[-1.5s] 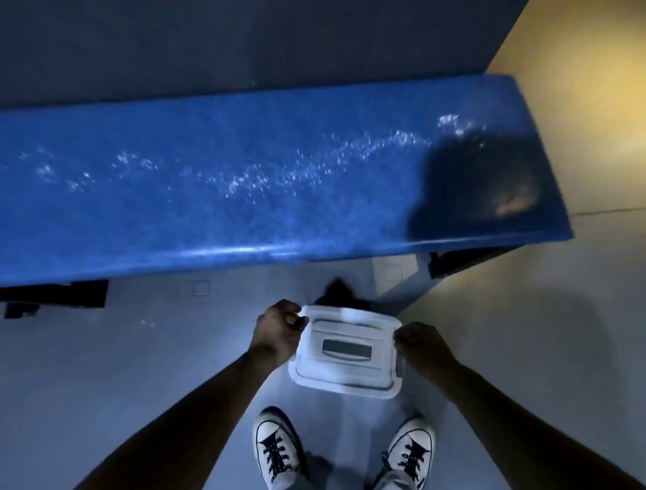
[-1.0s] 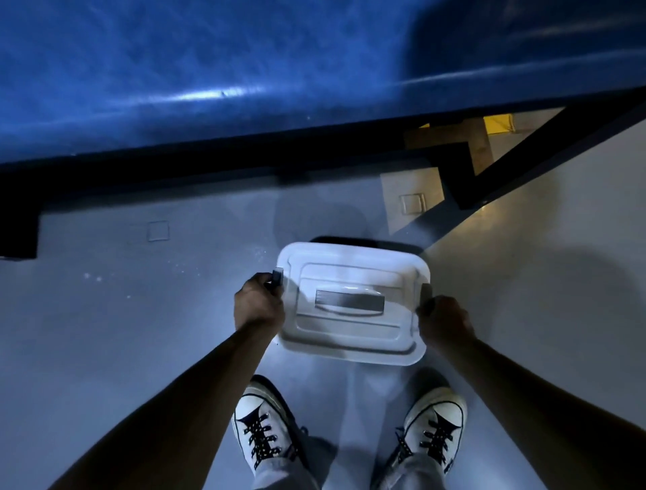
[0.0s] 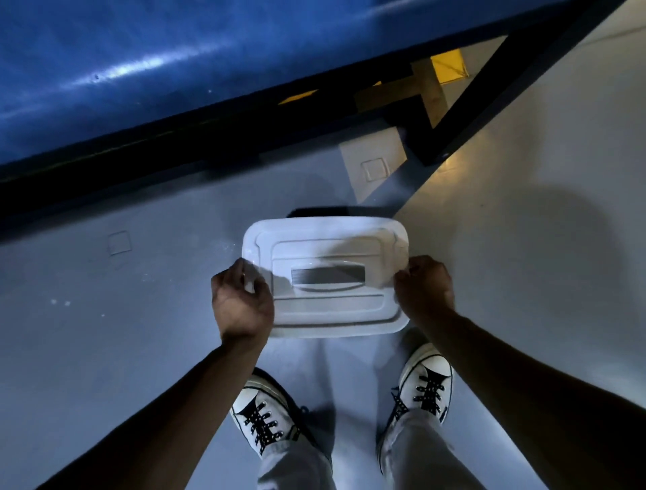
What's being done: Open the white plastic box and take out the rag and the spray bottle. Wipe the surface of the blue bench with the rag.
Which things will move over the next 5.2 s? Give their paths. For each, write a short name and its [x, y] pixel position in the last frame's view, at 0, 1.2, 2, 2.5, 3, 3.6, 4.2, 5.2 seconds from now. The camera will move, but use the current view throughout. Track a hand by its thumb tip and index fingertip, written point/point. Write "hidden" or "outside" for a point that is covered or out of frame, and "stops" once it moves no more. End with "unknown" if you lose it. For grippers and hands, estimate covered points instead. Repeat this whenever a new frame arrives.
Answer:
white plastic lid with grey handle: [327, 276] [474, 270] [467, 268] [467, 268] [467, 268] [467, 268] [467, 268] [482, 278]
blue-purple rag: hidden [344, 302] [344, 302] [312, 270] [330, 268] [368, 370] [353, 368] [353, 368]
green translucent spray bottle: hidden [318, 284] [318, 284] [346, 282] [382, 275] [417, 352] [415, 362] [415, 362]
left hand: [254, 285]/[257, 287] [443, 227]/[439, 209] [298, 278]/[296, 264] [312, 285]/[306, 261] [317, 279]/[315, 256] [365, 383]/[353, 358] [424, 294]/[421, 293] [438, 245]/[426, 238]
right hand: [401, 276]/[396, 275] [501, 311]/[500, 299] [328, 294]/[324, 255] [330, 300]/[354, 257] [364, 298]/[393, 255] [406, 379]/[430, 342] [457, 365]/[473, 342] [512, 326]/[510, 330]

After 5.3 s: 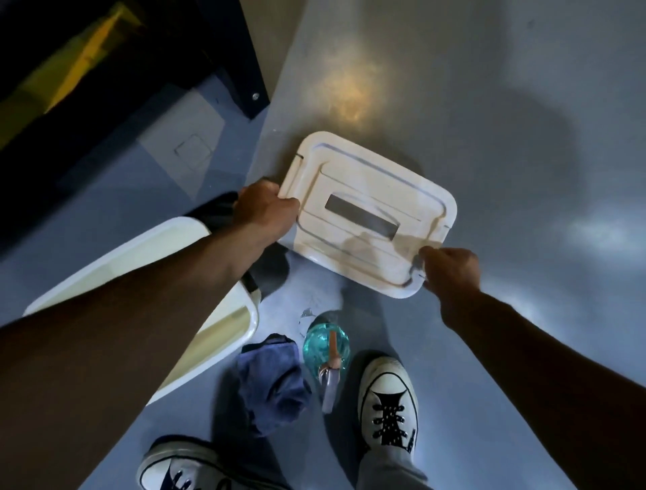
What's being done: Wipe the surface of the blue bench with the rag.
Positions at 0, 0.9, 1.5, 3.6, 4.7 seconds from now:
white plastic lid with grey handle: [363, 215] [133, 316] [139, 320] hidden hidden
left hand: [290, 202]/[286, 200] [37, 377]/[49, 391] [58, 382]/[63, 386] unknown
right hand: [423, 258]/[419, 265] [219, 272]/[240, 253] [220, 281]/[237, 261] unknown

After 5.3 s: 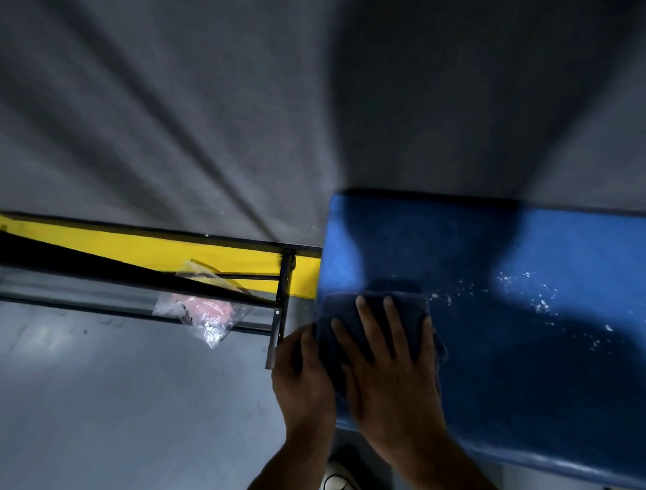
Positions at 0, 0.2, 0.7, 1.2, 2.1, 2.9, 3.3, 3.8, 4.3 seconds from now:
blue-purple rag: [378, 338] [367, 294] [364, 220] [417, 250] [463, 398] [493, 237] [577, 325] [638, 415] [609, 276]
left hand: [304, 333]/[319, 323] [311, 334]/[317, 326] [314, 337]/[320, 325] [316, 341]/[319, 323] [347, 340]/[340, 308] [370, 330]/[374, 298] [384, 329]/[375, 302] [497, 351]/[482, 314] [500, 348]/[482, 311]
right hand: [345, 373]/[345, 329] [338, 318]/[337, 282] [337, 231]/[354, 211] [372, 267]/[373, 234] [421, 408]/[418, 362] [452, 251]/[451, 216] [516, 343]/[515, 294] [564, 441]/[550, 378] [561, 302]/[541, 252]

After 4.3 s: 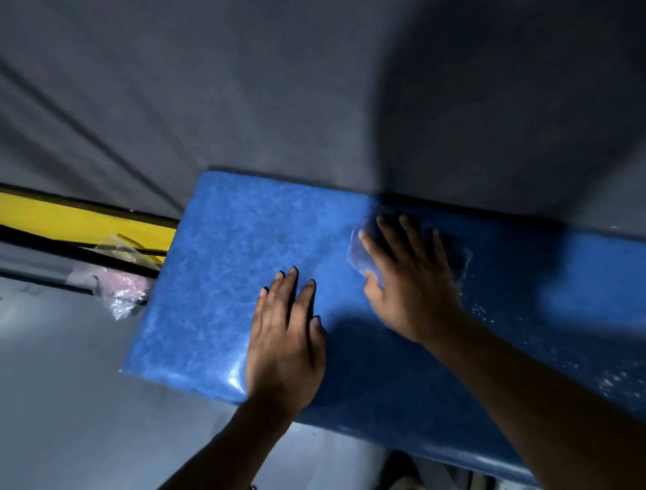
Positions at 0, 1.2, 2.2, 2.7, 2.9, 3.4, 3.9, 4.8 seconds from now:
blue-purple rag: [408, 258] [502, 400] [590, 390] [626, 408] [645, 353] outside outside outside
left hand: [310, 317]/[305, 285] [421, 324]/[415, 290] [419, 328]/[414, 292] [537, 379]/[533, 341] [552, 380]/[540, 335] [556, 385]/[541, 338] [610, 417]/[592, 353] outside
right hand: [376, 281]/[371, 236] [470, 442]/[448, 377] [534, 416]/[543, 355] [612, 461]/[572, 387] [631, 395]/[590, 330] outside/[634, 287] outside outside

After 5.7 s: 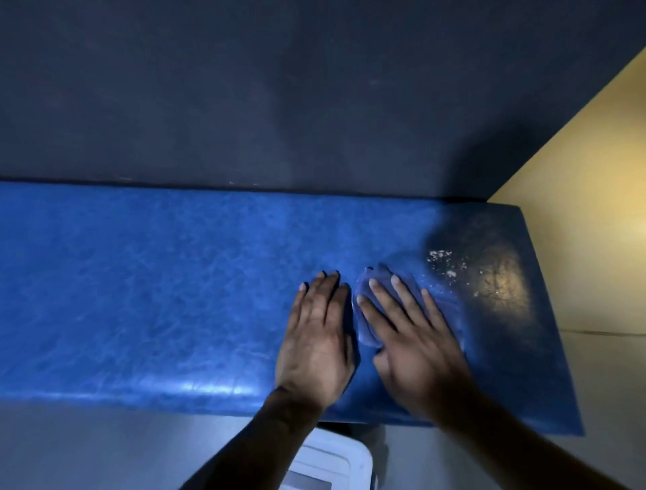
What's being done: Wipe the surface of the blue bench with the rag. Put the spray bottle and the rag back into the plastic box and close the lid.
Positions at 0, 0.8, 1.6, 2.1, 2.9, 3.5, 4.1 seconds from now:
blue-purple rag: [404, 311] [472, 302] [491, 262] [512, 274] outside outside [310, 485]
left hand: [342, 328]/[341, 289] [340, 333]/[339, 289] [427, 338]/[426, 297] [426, 336]/[423, 297] [450, 433]/[476, 416] outside outside/[276, 488]
right hand: [386, 352]/[365, 297] [441, 321]/[448, 278] [490, 290]/[461, 251] [511, 263]/[522, 238] outside outside outside

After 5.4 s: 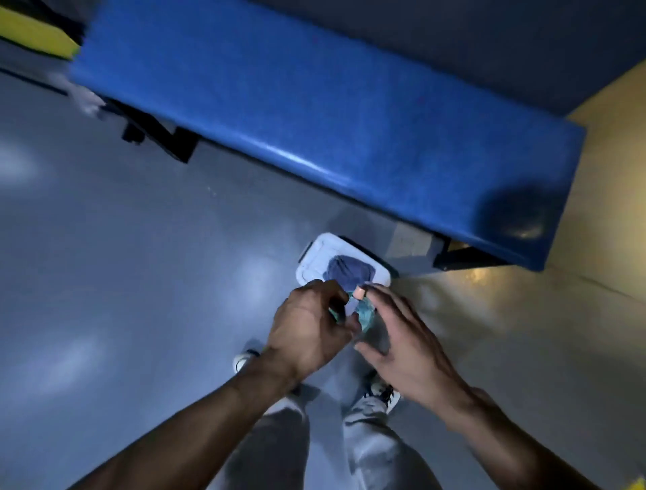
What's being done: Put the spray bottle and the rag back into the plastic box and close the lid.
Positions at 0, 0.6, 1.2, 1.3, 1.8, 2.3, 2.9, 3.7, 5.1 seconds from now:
green translucent spray bottle: [359, 311] outside outside outside [63, 140] [77, 146] [148, 185] [255, 222] [442, 325]

